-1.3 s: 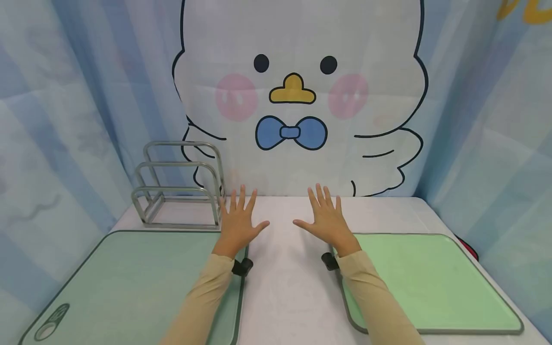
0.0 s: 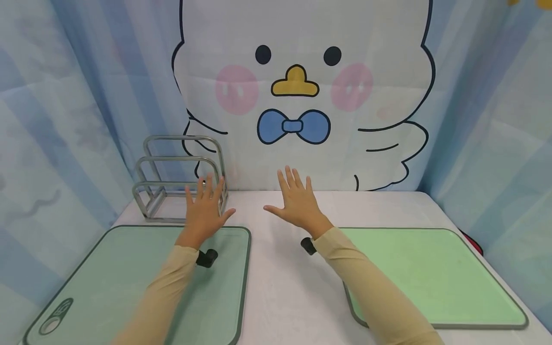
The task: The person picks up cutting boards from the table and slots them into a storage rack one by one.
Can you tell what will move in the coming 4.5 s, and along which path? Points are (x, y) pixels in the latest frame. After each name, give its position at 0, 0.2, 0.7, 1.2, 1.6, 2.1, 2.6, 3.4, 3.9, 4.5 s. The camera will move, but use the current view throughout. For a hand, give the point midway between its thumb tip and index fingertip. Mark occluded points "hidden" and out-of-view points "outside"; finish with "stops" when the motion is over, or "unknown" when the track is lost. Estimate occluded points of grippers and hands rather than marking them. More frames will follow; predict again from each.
metal wire rack: (180, 180) (180, 180) (180, 180) (180, 180) (180, 180) (180, 180) (181, 181) (188, 181) (197, 181) (208, 181)
left hand: (231, 194) (221, 192) (195, 190) (177, 183) (167, 177) (159, 171) (159, 168) (167, 172) (171, 175) (179, 175)

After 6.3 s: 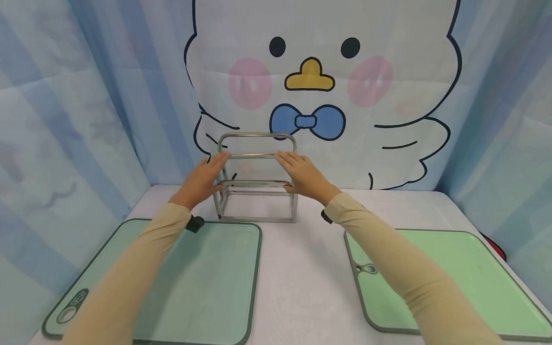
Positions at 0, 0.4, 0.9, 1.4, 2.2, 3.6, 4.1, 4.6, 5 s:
metal wire rack: (256, 178) (265, 179) (273, 179) (283, 180) (294, 180) (304, 182) stops
right hand: (281, 172) (290, 172) (298, 173) (309, 174) (322, 176) unknown

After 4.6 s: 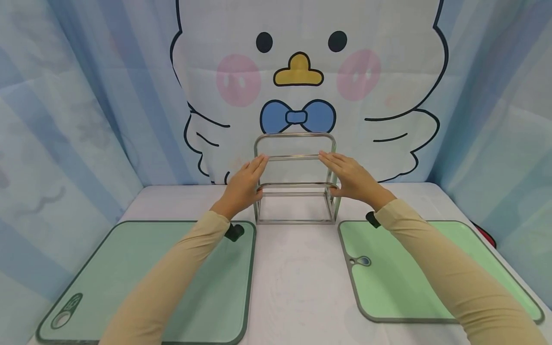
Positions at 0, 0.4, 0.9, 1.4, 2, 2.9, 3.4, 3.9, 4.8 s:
left hand: (266, 173) (266, 173) (266, 173) (267, 178) (267, 185) (229, 200) (201, 207) (183, 216) (153, 226)
right hand: (325, 175) (325, 175) (325, 175) (324, 175) (311, 180) (282, 201) (266, 209) (254, 222) (237, 236)

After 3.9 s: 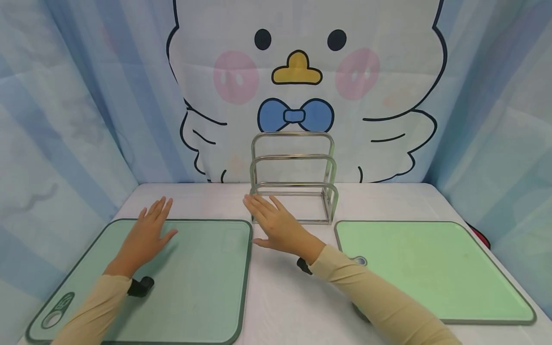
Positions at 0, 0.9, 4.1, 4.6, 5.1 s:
large gray-green cutting board: (149, 278) (149, 278) (150, 273) (146, 268) (145, 261)
left hand: (178, 215) (148, 225) unknown
right hand: (251, 221) (234, 235) (245, 238) (249, 230) (247, 224)

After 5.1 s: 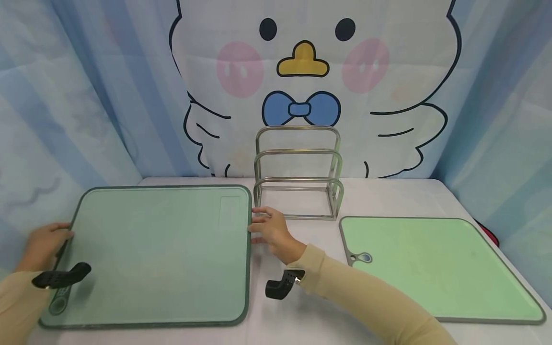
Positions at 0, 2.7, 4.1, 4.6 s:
large gray-green cutting board: (150, 255) (132, 154) (171, 146) (177, 146)
left hand: (72, 227) (20, 154) (85, 140) (95, 141)
right hand: (251, 219) (239, 129) (267, 125) (273, 125)

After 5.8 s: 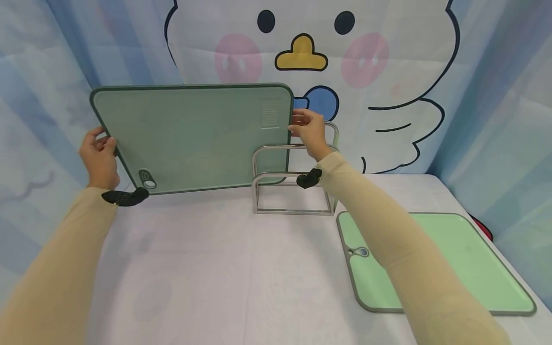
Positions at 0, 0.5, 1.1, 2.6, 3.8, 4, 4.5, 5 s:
large gray-green cutting board: (198, 139) (208, 138) (219, 138) (254, 136) (276, 135) (279, 135) (287, 136) (292, 136)
left hand: (116, 131) (127, 131) (139, 131) (175, 131) (199, 128) (201, 127) (211, 128) (214, 126)
right hand: (290, 120) (299, 120) (308, 119) (340, 118) (361, 119) (363, 119) (373, 120) (376, 120)

